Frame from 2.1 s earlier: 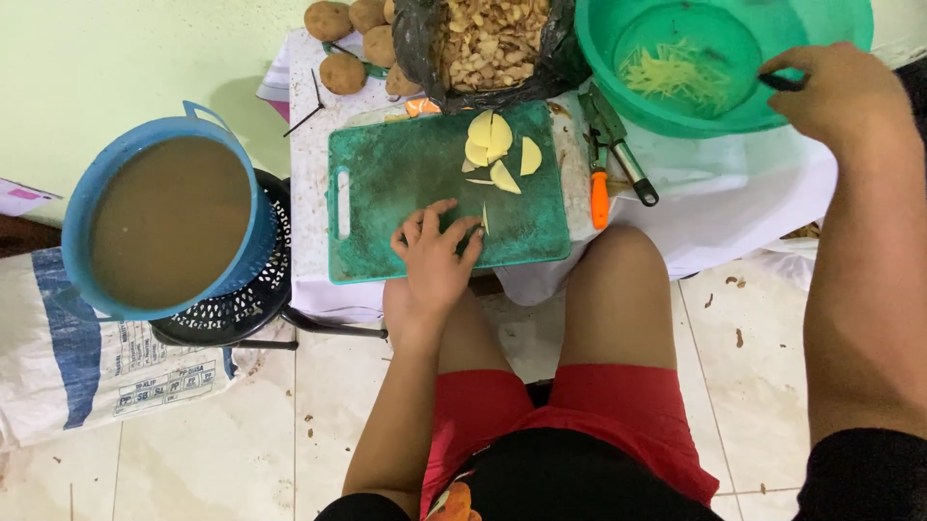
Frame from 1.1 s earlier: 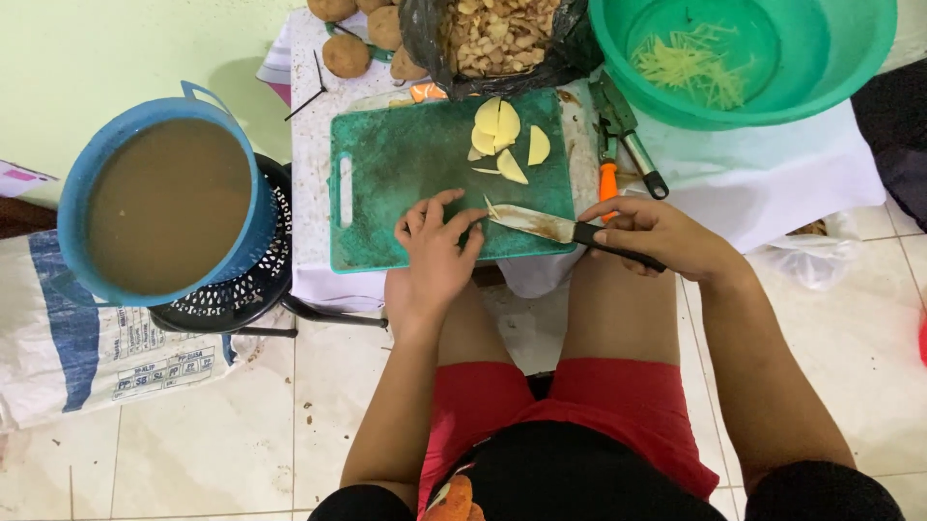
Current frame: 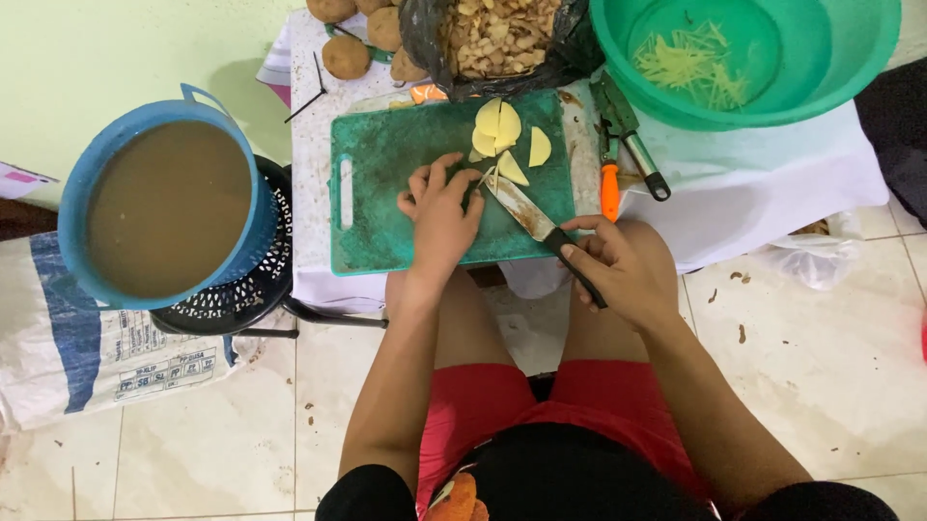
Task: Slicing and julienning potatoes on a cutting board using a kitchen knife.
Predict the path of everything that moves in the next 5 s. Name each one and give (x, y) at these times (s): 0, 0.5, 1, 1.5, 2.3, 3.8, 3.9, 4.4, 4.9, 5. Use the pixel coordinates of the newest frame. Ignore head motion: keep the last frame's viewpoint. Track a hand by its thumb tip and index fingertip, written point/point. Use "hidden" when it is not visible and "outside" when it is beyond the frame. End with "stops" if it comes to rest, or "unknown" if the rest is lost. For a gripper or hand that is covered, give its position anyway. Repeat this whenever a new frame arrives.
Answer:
black-handled kitchen knife: (542, 230) (621, 158) (730, 71) (583, 178) (546, 227) (535, 233) (526, 238) (506, 229) (493, 214) (491, 211)
pointed potato slice: (511, 168) (511, 168) (511, 168) (510, 180) (498, 180) (488, 218) stops
thin potato sliver: (495, 179) (570, 88) hidden hidden hidden hidden hidden hidden hidden hidden
thin potato sliver: (485, 175) (567, 86) hidden hidden hidden hidden hidden hidden hidden hidden
left hand: (476, 191)/(482, 179) (465, 184)/(472, 169) (480, 196)/(473, 177) (514, 191)/(511, 170) (500, 210)/(493, 181) (482, 207)/(479, 197) (486, 216)/(486, 206) (488, 222)/(486, 212) stops
right hand: (568, 249)/(563, 228) (649, 189)/(654, 163) (757, 88)/(770, 63) (615, 209)/(609, 180) (570, 252)/(569, 234) (555, 268)/(546, 234) (545, 273)/(534, 235) (524, 265)/(510, 219) (517, 259)/(503, 216) (516, 257)/(501, 215)

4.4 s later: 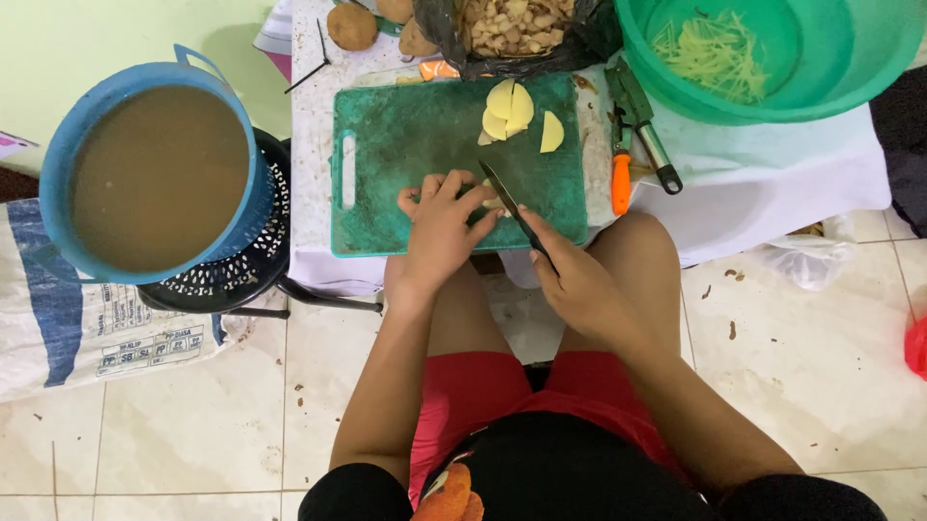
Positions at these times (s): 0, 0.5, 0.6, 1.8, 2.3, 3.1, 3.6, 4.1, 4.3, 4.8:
black-handled kitchen knife: (519, 217) (506, 200) (504, 197) (521, 222) (525, 222) (524, 222) (507, 207) (521, 218) (524, 221) (504, 205)
right hand: (536, 255)/(523, 207) (529, 248)/(515, 202) (528, 247)/(513, 202) (548, 272)/(531, 230) (547, 260)/(528, 217) (547, 263)/(530, 219) (533, 250)/(512, 206) (547, 261)/(529, 220) (548, 262)/(529, 219) (530, 247)/(512, 206)

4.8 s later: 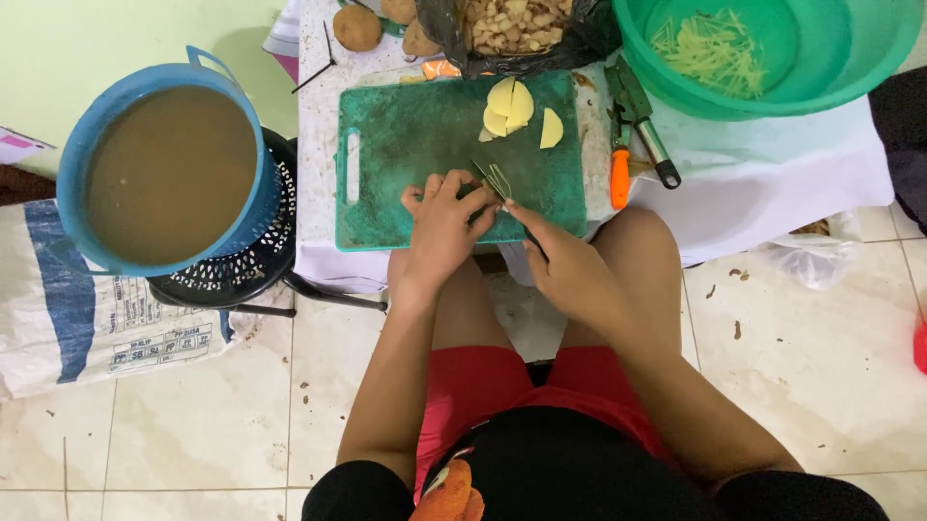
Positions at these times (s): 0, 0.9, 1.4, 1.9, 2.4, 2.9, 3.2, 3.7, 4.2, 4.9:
black-handled kitchen knife: (505, 201) (520, 219) (524, 225) (521, 217) (505, 201) (525, 216) (521, 219) (524, 223) (521, 221) (527, 228)
right hand: (530, 242)/(513, 202) (541, 255)/(523, 214) (545, 263)/(529, 225) (541, 252)/(526, 215) (530, 245)/(513, 202) (547, 257)/(530, 219) (543, 259)/(528, 219) (547, 268)/(530, 228) (545, 262)/(526, 221) (550, 270)/(531, 229)

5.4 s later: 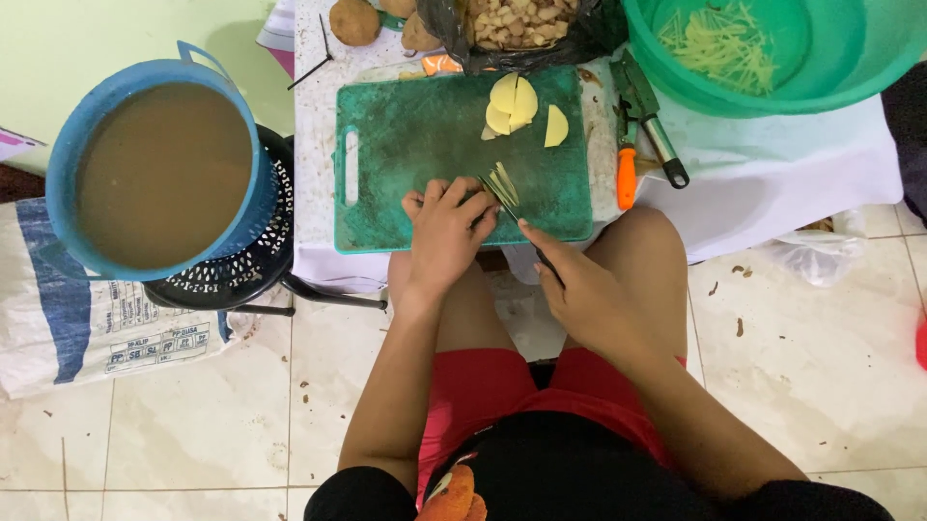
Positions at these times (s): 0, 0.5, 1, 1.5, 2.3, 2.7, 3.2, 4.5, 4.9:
black-handled kitchen knife: (519, 223) (522, 228) (517, 223) (519, 227) (504, 210) (523, 234) (512, 219) (502, 206) (519, 221)
right hand: (540, 266)/(523, 224) (549, 274)/(530, 231) (541, 268)/(524, 224) (544, 273)/(528, 231) (521, 252)/(506, 208) (546, 281)/(529, 237) (535, 265)/(519, 220) (523, 247)/(503, 202) (540, 265)/(526, 223)

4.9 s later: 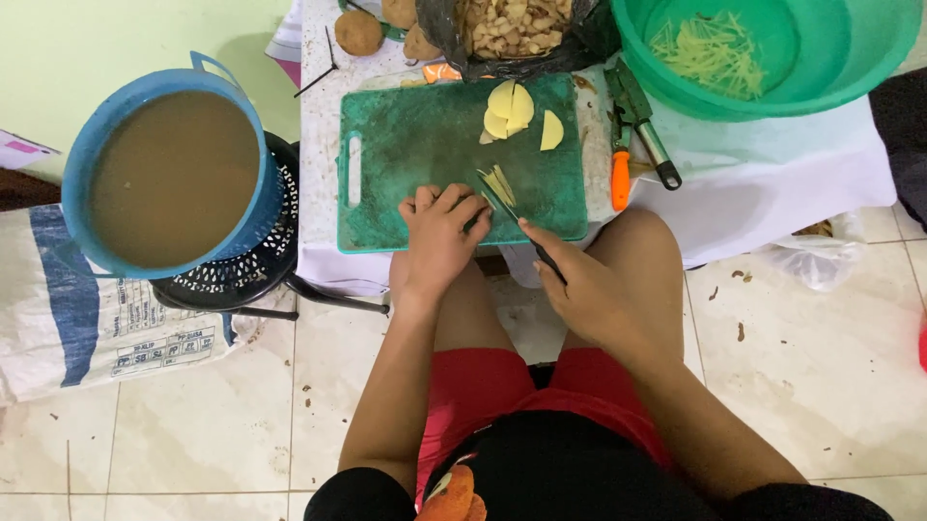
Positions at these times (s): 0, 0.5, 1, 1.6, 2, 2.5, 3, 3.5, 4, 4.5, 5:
black-handled kitchen knife: (519, 221) (498, 207) (514, 223) (516, 226) (516, 222) (504, 211) (537, 213) (593, 213) (582, 199) (576, 200) (585, 198)
left hand: (488, 204)/(485, 208) (487, 204)/(485, 206) (488, 205)/(485, 207) (488, 205)/(486, 212) (488, 206)/(485, 210) (490, 206)/(486, 208) (489, 206)/(491, 204) (495, 214)/(494, 203) (495, 214)/(500, 200) (492, 214)/(491, 185) (494, 217)/(487, 196)
right hand: (540, 264)/(525, 223) (522, 251)/(504, 208) (536, 266)/(518, 226) (540, 266)/(524, 225) (541, 264)/(524, 224) (527, 254)/(512, 217) (557, 250)/(537, 210) (621, 223)/(601, 205) (606, 197)/(589, 192) stops

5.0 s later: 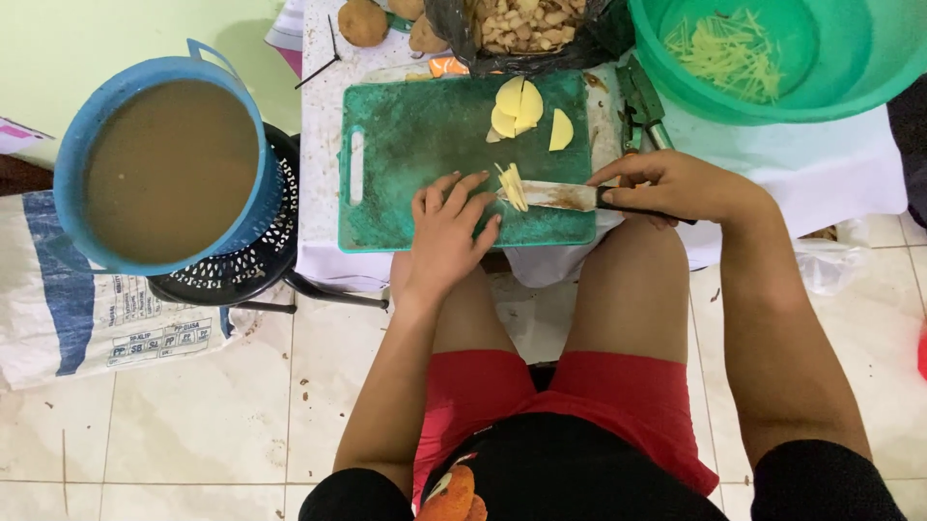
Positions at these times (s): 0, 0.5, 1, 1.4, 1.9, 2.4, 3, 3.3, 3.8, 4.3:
black-handled kitchen knife: (591, 198) (610, 170) (751, 62) (806, 6) (624, 145) (589, 198) (545, 227) (540, 232) (525, 226) (507, 210)
half-moon potato slice: (561, 129) (561, 129) (561, 129) (561, 129) (561, 129) (521, 190) (496, 199) stops
bunch of julienned potato strips: (511, 187) (535, 146) (695, 44) hidden hidden hidden hidden hidden hidden hidden
left hand: (497, 217)/(491, 195) (490, 215)/(473, 170) (489, 216)/(473, 174) (488, 213)/(477, 177) (489, 209)/(481, 182) (488, 206)/(478, 178) (492, 207)/(485, 183) (492, 213)/(495, 203) stops
right hand: (611, 199)/(592, 195) (643, 179)/(620, 162) (747, 70)/(767, 60) (824, 45)/(833, 4) (647, 169)/(649, 148) (619, 219)/(611, 197) (566, 256)/(568, 229) (560, 259)/(554, 232) (547, 261)/(532, 222) (536, 260)/(516, 215)

